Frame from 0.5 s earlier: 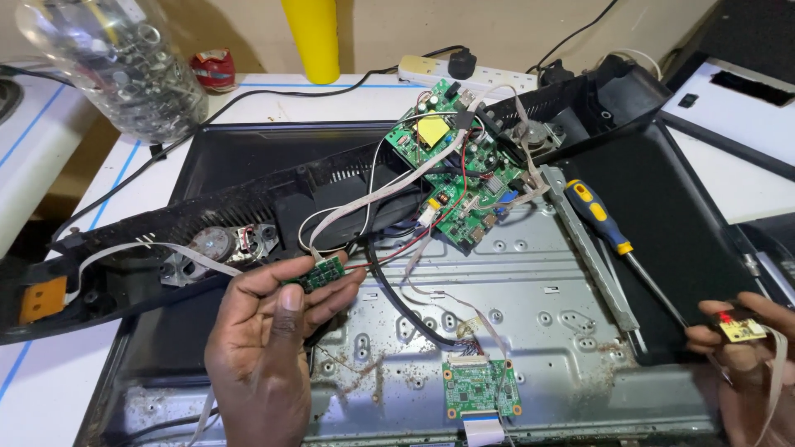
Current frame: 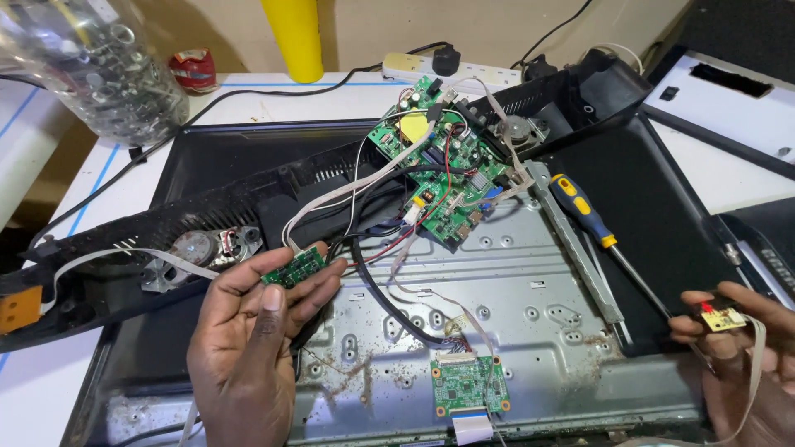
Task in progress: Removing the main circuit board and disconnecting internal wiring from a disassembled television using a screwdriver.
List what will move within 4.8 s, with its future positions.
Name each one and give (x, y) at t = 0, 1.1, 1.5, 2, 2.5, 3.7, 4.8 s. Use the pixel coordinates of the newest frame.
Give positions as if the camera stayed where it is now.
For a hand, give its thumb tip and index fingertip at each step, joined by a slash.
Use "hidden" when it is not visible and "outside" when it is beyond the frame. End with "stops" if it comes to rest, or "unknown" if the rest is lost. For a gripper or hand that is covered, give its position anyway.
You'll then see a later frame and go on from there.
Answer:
left hand: (275, 293)/(284, 259) (278, 294)/(282, 253) (274, 284)/(280, 253) (281, 289)/(288, 264) (281, 288)/(292, 265) (293, 280)/(287, 264) (281, 290)/(282, 244)

